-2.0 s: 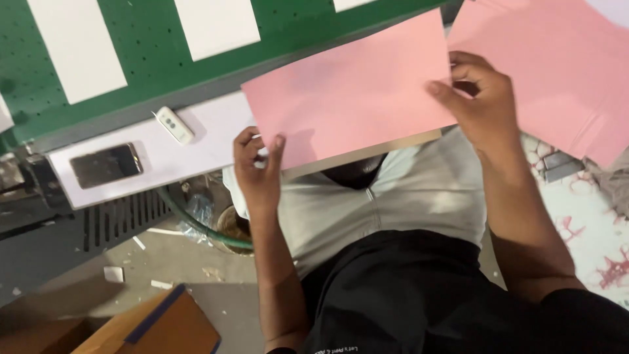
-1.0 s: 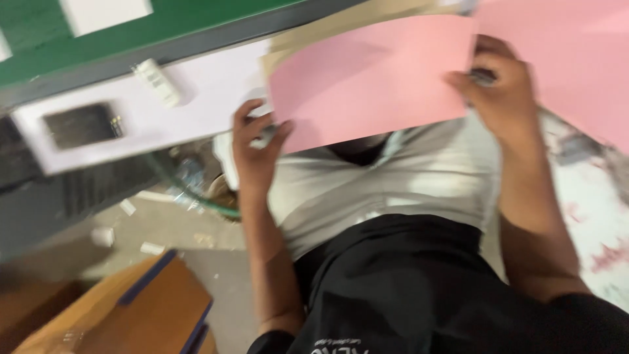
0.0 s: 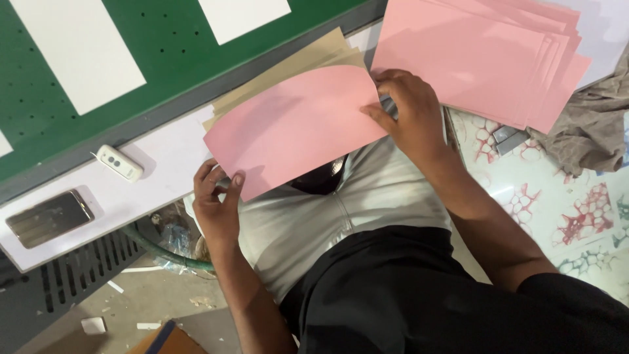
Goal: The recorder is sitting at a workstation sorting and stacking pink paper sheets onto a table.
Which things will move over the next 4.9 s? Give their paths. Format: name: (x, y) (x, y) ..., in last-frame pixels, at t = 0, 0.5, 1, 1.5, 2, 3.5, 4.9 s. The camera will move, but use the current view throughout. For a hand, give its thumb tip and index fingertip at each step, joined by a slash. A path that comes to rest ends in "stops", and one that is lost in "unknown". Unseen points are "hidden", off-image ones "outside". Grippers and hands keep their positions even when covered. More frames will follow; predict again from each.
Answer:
pink paper sheet: (293, 130) (317, 125) (313, 117) (480, 78) (515, 86) stops
pink paper sheet: (246, 15) (246, 15) (246, 15) (246, 15) outside (313, 123) (301, 120)
left hand: (243, 176)/(230, 162) (267, 151)/(224, 132) (277, 144)/(211, 128) (262, 150)/(222, 129) (231, 158)/(212, 141) (252, 179)/(242, 171) (275, 159)/(258, 123)
right hand: (362, 111)/(383, 94) (291, 147)/(293, 99) (375, 102)/(417, 55) (535, 74)/(594, 39) (351, 20)/outside (379, 99)/(385, 102) (328, 115)/(362, 60)

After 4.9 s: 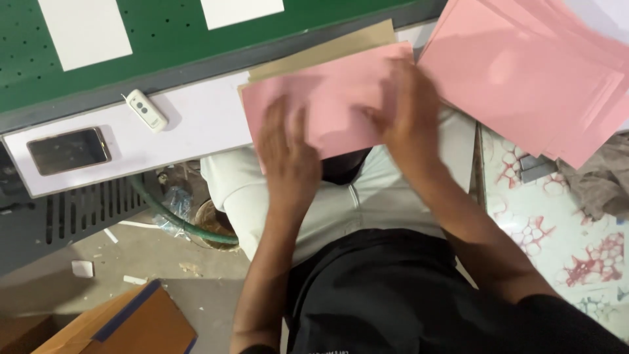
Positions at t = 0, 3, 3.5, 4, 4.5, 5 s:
pink paper sheet: (332, 106) hidden hidden hidden hidden (505, 85)
pink paper sheet: hidden hidden hidden (368, 166) (319, 137) (320, 136)
left hand: (296, 142)/(289, 102) (151, 177)/(99, 174) (160, 170)/(112, 167) (299, 174)/(277, 148) (267, 162)/(261, 159) (269, 163)/(263, 158)

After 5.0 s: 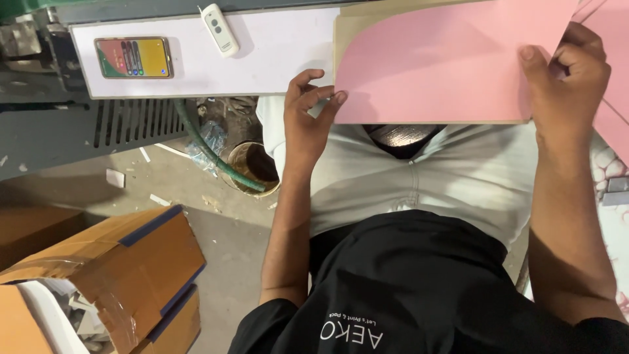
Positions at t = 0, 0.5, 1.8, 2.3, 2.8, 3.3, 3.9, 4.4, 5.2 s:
pink paper sheet: (442, 65) (453, 56) (510, 55) (558, 50) outside stops
pink paper sheet: hidden hidden outside outside outside outside (423, 68) (424, 77) (434, 66)
left hand: (345, 97)/(340, 91) (331, 95)/(327, 86) (335, 99)/(313, 49) (358, 88)/(351, 36) (383, 75)/(372, 37) (394, 87)/(386, 45) (330, 97)/(326, 95) (329, 102)/(323, 95) (331, 103)/(326, 91)
right hand: (522, 57)/(534, 61) (505, 55)/(516, 50) (386, 84)/(431, 26) (519, 77)/(603, 42) outside outside (524, 87)/(518, 83) (512, 82)/(514, 77) (514, 74)/(513, 87)

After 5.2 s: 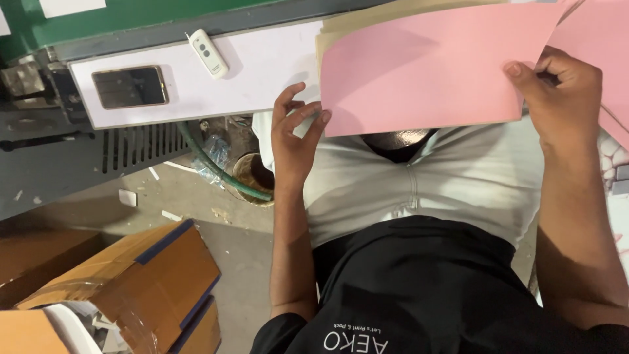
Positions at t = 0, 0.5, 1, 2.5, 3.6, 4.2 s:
pink paper sheet: (430, 71) (397, 79) (390, 86) (620, 77) stops
pink paper sheet: hidden outside outside outside (433, 90) (422, 87)
left hand: (329, 116)/(324, 105) (321, 115)/(315, 103) (329, 118)/(298, 83) (386, 97)/(372, 70) (347, 93)/(337, 91) (338, 94)/(329, 86)
right hand: (513, 72)/(513, 85) (485, 81)/(494, 87) (477, 95)/(498, 84) outside (530, 77)/(533, 92) (513, 69)/(524, 85)

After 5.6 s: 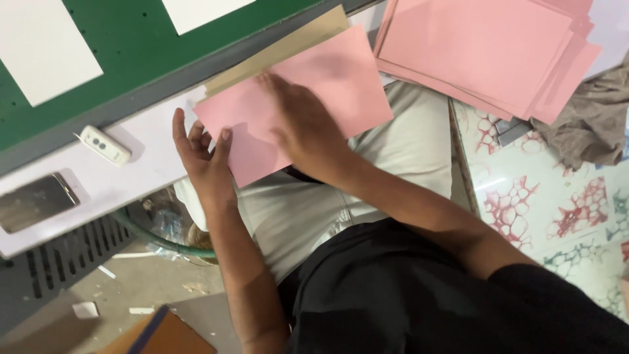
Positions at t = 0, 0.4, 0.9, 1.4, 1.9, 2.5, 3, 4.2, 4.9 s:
pink paper sheet: (295, 106) (299, 109) (346, 98) (472, 60) (485, 51) stops
pink paper sheet: hidden hidden outside outside outside (330, 100) (328, 97) (314, 98) (310, 97)
left hand: (231, 133)/(182, 111) (280, 126)/(234, 92) (299, 118)/(252, 94) (293, 122)/(255, 98) (289, 127)/(263, 104) (253, 150)/(252, 148) (256, 155)/(251, 151) (252, 154)/(234, 144) (259, 148)/(233, 104)
right hand: (270, 134)/(267, 79) (332, 89)/(381, 35) (396, 93)/(436, 52) (474, 35)/outside outside (383, 92)/(388, 79) (381, 86)/(395, 74) (370, 96)/(397, 65) (354, 89)/(410, 31)

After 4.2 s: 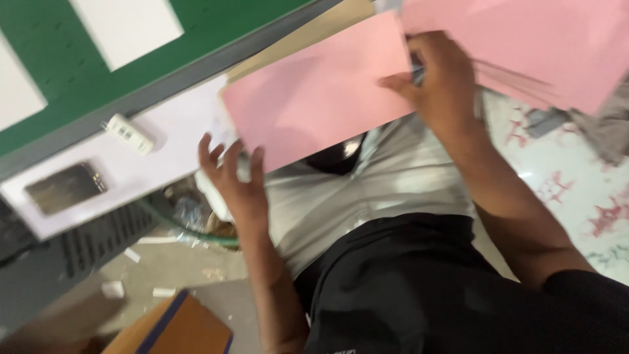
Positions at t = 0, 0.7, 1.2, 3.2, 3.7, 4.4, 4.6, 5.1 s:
pink paper sheet: (319, 93) (314, 94) (327, 88) (477, 52) stops
pink paper sheet: hidden hidden outside hidden (310, 117) (330, 104) (330, 104) (315, 106)
left hand: (262, 153)/(243, 145) (268, 147)/(239, 106) (288, 133)/(242, 110) (285, 130)/(254, 102) (246, 156)/(250, 150) (259, 144)/(249, 144) (260, 144)/(250, 142) (253, 146)/(236, 145)
right hand: (378, 86)/(406, 52) (360, 81)/(416, 15) (362, 97)/(426, 25) unknown

